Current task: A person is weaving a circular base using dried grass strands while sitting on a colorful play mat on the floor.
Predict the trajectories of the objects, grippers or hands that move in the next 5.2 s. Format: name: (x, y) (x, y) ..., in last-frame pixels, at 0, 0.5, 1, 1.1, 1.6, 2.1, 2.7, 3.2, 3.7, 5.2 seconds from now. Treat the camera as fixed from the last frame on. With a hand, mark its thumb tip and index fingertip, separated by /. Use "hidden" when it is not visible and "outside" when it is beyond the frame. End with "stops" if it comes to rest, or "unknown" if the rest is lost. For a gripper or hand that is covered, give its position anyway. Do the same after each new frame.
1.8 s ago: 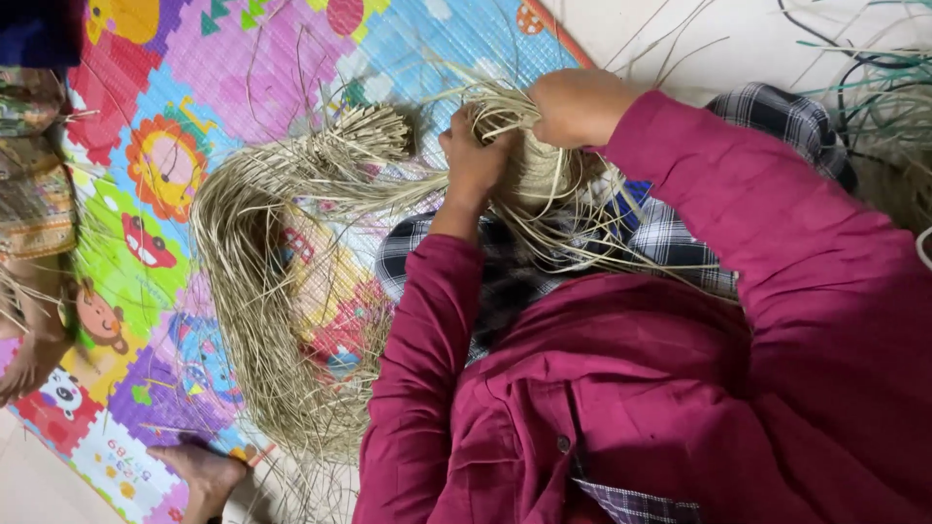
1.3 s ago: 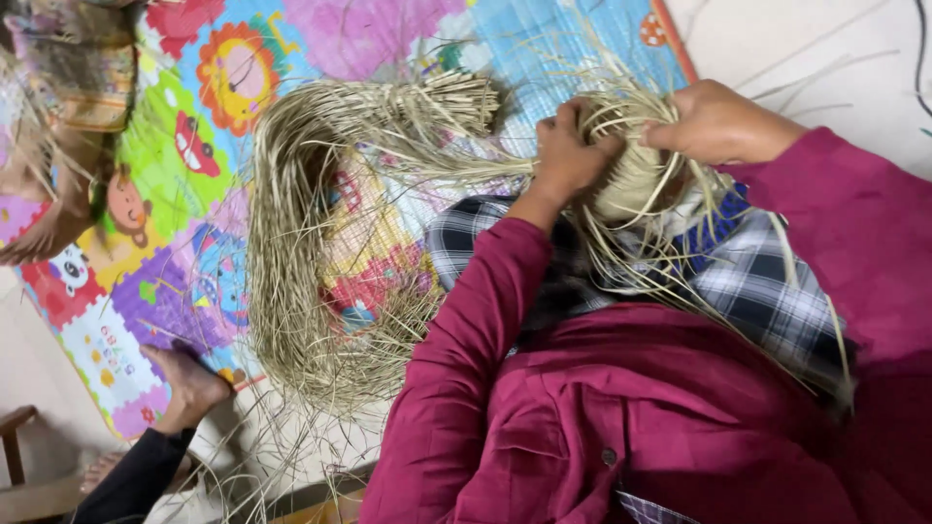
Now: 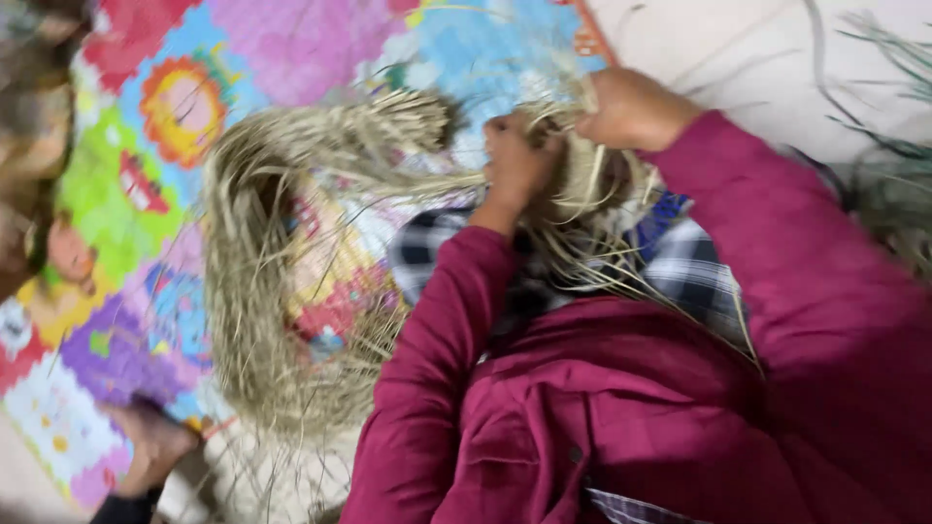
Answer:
partly woven dried grass basket: (574, 169) (584, 172) (576, 179) (582, 178) (574, 180) (577, 183) (572, 174) (563, 170) (564, 147) (550, 177)
left hand: (559, 139)/(529, 120) (568, 141)/(534, 113) (564, 145)/(535, 135) (565, 147)/(541, 127) (567, 143)/(537, 134) (560, 138)/(541, 113) (572, 55)/(568, 63) (392, 93)/(315, 80) (627, 228)/(631, 173) (481, 156)/(462, 179)
right hand: (587, 127)/(588, 115) (600, 128)/(622, 129) (548, 110)/(561, 114) (574, 109)/(591, 107) (575, 127)/(599, 123) (590, 155)/(605, 121) (601, 183)/(603, 177) (681, 230)/(679, 223) (817, 148)/(867, 100) (603, 150)/(593, 148)

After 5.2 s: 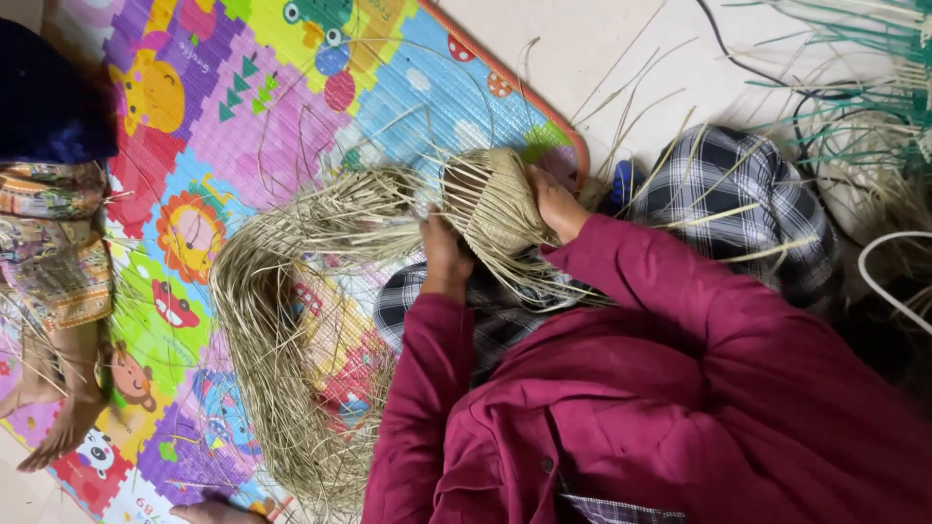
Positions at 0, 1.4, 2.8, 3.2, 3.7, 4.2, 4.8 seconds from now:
partly woven dried grass basket: (492, 201) (489, 171) (475, 179) (498, 176) (486, 163) (491, 161) (495, 164)
left hand: (425, 199)/(421, 223) (557, 210)/(540, 165) (442, 240)/(445, 216) (486, 186)/(482, 194) (471, 197)/(477, 203) stops
right hand: (524, 166)/(522, 165) (500, 146)/(510, 147) (397, 296)/(409, 301) (387, 407)/(399, 396) (469, 182)/(443, 157) (496, 183)/(488, 148) (493, 124)/(512, 115)

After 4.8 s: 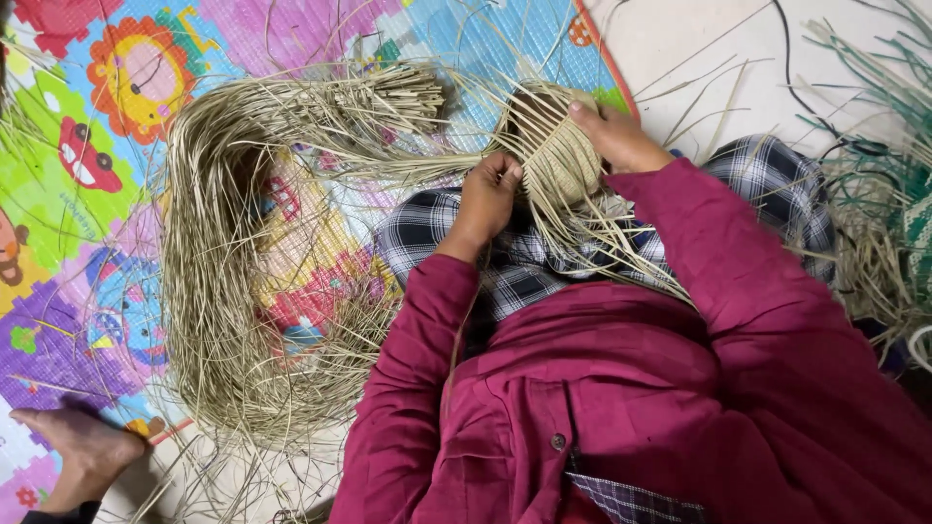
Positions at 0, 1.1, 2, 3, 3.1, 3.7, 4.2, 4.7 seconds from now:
partly woven dried grass basket: (550, 146) (549, 146) (545, 165) (553, 140) (555, 139) (540, 142) stops
left hand: (520, 169)/(518, 180) (526, 175)/(524, 179) (410, 231)/(397, 254) (399, 267)/(398, 272) (395, 209)/(395, 198) (532, 182)/(529, 171) stops
right hand: (571, 102)/(580, 101) (525, 161)/(574, 91) (521, 186)/(568, 110) (531, 169)/(583, 91) (533, 171)/(588, 95) (537, 170)/(535, 164) (532, 172)/(544, 174) (523, 168)/(528, 173)

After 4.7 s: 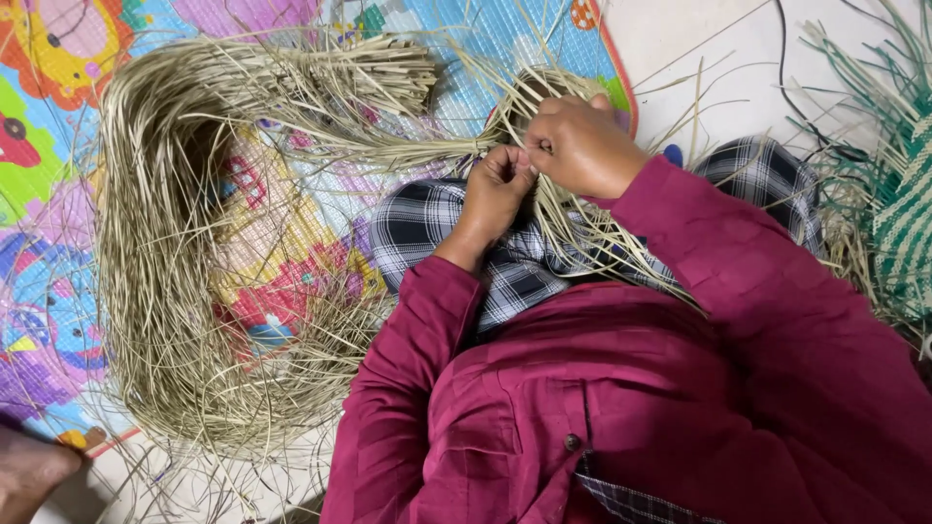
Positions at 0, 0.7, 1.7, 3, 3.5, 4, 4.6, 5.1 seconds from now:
partly woven dried grass basket: (548, 125) (552, 130) (548, 133) (551, 131) (543, 137) (551, 136) (529, 142) (535, 143)
left hand: (533, 170)/(533, 166) (531, 161)/(525, 165) (531, 162)/(524, 166) (531, 160)/(524, 164) (524, 163)/(515, 166) (470, 121)/(449, 139) (480, 117)/(433, 151) (482, 117)/(458, 145)
right hand: (532, 154)/(536, 160) (564, 183)/(551, 176) (562, 187)/(568, 178) (551, 201)/(545, 192) (554, 112)/(580, 102) (560, 109)/(567, 103) (566, 102)/(553, 108) (568, 112)/(569, 108)

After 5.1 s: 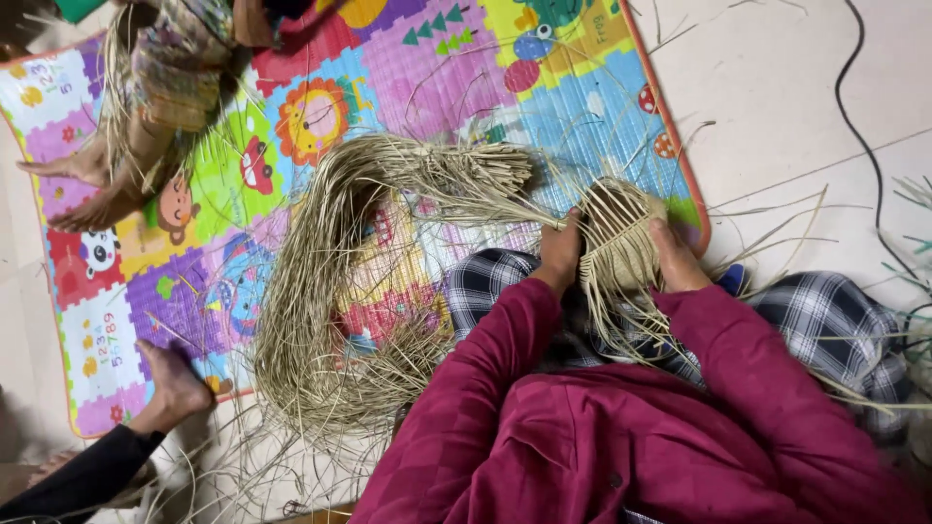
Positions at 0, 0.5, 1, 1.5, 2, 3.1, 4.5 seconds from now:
partly woven dried grass basket: (619, 236) (628, 229) (623, 223) (615, 234) (618, 229) (637, 219) (601, 211)
left hand: (577, 206)/(552, 227) (583, 200)/(563, 216) (576, 201)/(552, 214) (577, 200)/(551, 211) (581, 202)/(558, 213) (604, 196)/(567, 208) (522, 202)/(551, 189)
right hand: (645, 213)/(654, 212) (659, 186)/(677, 183) (659, 191)/(660, 203) (656, 192)/(650, 196) (648, 198)/(658, 194) (678, 186)/(684, 211) (692, 178)/(671, 168)

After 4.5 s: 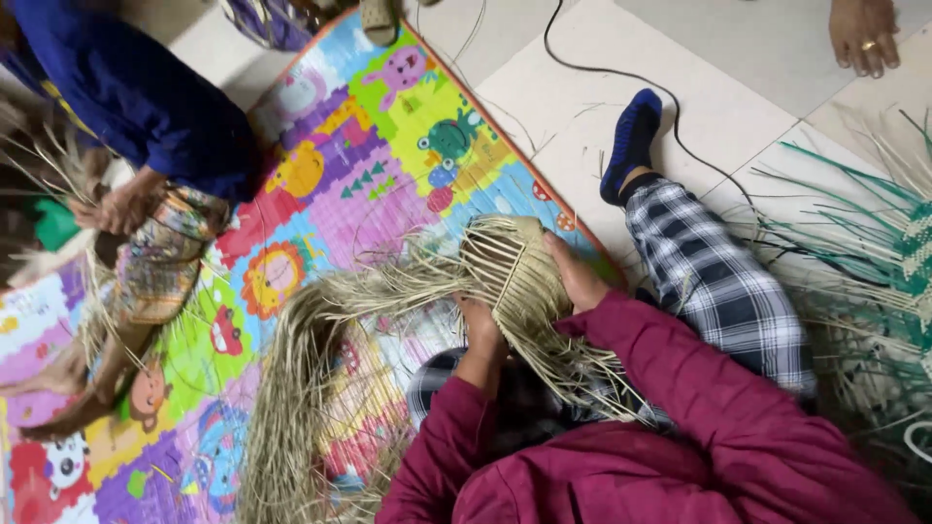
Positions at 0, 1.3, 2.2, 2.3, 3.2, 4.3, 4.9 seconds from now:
partly woven dried grass basket: (514, 279) (515, 290) (511, 296) (498, 304) (501, 314) (493, 317) (511, 315)
left hand: (458, 289)/(480, 274) (487, 302)/(481, 279) (471, 300)/(460, 308) (465, 309)/(452, 318) (466, 326)/(450, 345) (462, 322)/(453, 342) (477, 326)/(470, 340)
right hand: (551, 236)/(546, 235) (551, 279)/(542, 231) (521, 252)/(502, 237) (520, 252)/(490, 260) (512, 264)/(486, 286) (490, 268)/(471, 286) (522, 267)/(502, 280)

